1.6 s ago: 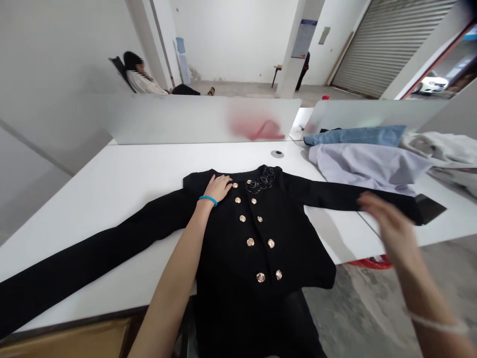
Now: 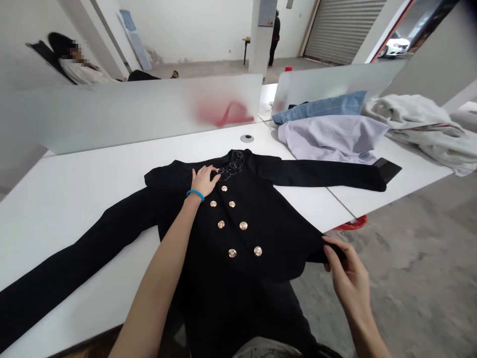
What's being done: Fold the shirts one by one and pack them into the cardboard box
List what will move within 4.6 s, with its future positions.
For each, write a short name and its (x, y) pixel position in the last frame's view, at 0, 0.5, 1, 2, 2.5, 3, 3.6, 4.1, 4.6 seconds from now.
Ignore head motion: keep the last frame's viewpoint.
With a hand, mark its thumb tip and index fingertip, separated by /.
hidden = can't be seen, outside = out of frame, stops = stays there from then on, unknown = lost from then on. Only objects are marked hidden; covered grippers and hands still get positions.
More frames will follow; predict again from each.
black jacket with gold buttons: (228, 215) (226, 216) (225, 216) (230, 222) (237, 216) (228, 208) (213, 210) stops
left hand: (219, 175)/(217, 172) (231, 165)/(227, 168) (237, 157)/(234, 160) outside outside outside (158, 177)/(158, 165) (169, 204)/(163, 197) (158, 290)/(159, 283)
right hand: (320, 248)/(316, 238) (311, 253)/(301, 237) (315, 264)/(297, 246) (235, 272)/(220, 253) (165, 198)/(170, 181) (168, 180)/(175, 168) (231, 153)/(221, 159) (263, 149)/(265, 138) (370, 190)/(377, 189)

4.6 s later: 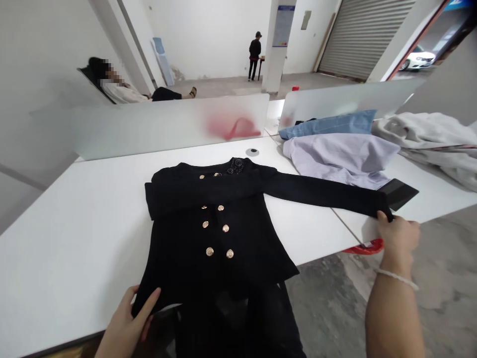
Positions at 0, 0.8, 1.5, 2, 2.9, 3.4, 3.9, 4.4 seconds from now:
left hand: (153, 296)/(156, 289) (210, 253)/(208, 231) (176, 201)/(167, 205) (162, 205)/(163, 198) stops
right hand: (381, 213)/(390, 213) (203, 163)/(207, 148) (250, 186)/(256, 170) (250, 193)/(249, 183) unknown

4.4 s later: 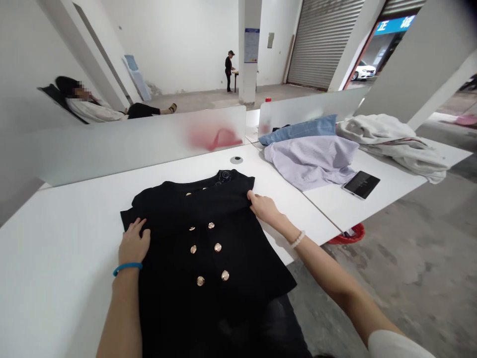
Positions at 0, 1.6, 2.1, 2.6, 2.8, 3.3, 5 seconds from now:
black jacket with gold buttons: (204, 242) (213, 241) (213, 252) (207, 270) (198, 244) (199, 242) (156, 258)
right hand: (256, 204)/(250, 199) (306, 275)/(295, 270) (287, 294)/(297, 315) (278, 213)/(273, 238) (226, 203)/(219, 199) (232, 232)/(227, 217) (133, 317)/(141, 268)

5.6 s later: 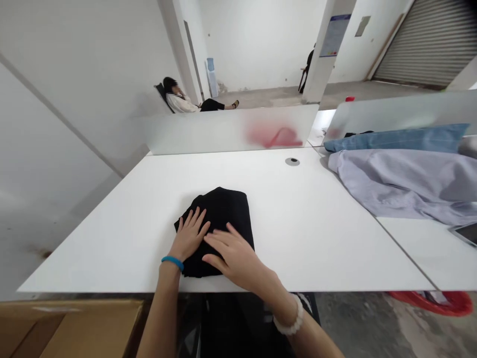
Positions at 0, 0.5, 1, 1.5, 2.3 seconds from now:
black jacket with gold buttons: (216, 227) (216, 227) (221, 236) (216, 248) outside
left hand: (207, 223)/(206, 210) (243, 204)/(241, 191) (216, 198)/(206, 187) (193, 253)/(175, 241) outside
right hand: (202, 263)/(204, 237) (215, 267)/(218, 242) (264, 237)/(258, 230) (236, 246)/(241, 241) outside/(132, 315)

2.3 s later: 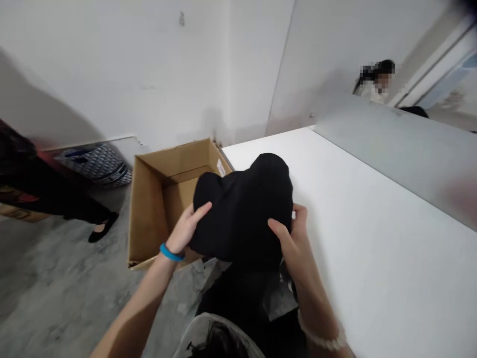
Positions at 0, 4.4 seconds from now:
left hand: (211, 201)/(215, 197) (346, 162)/(346, 152)

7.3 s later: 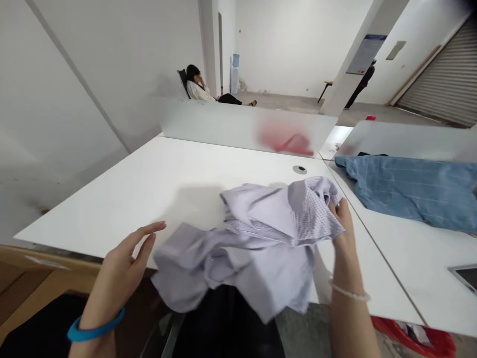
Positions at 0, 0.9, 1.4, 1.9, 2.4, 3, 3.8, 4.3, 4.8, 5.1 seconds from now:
lavender striped shirt: (253, 244) (267, 245) (257, 215) (255, 237) (227, 222) (226, 220) (240, 217) (248, 216) (249, 225) (247, 224)
left hand: (153, 239)/(164, 231) (212, 144)/(218, 142) (261, 77)/(242, 62) (211, 225)/(219, 216) (190, 172)/(192, 168) (185, 226)/(184, 236) unknown
right hand: (323, 201)/(316, 197) (382, 193)/(367, 199) (330, 119)/(335, 113) (259, 214)/(259, 200) (245, 181)/(247, 173) (249, 174)/(250, 169) (280, 292)/(286, 260) outside/(475, 267) (330, 263)/(322, 264) (346, 282)/(353, 272)

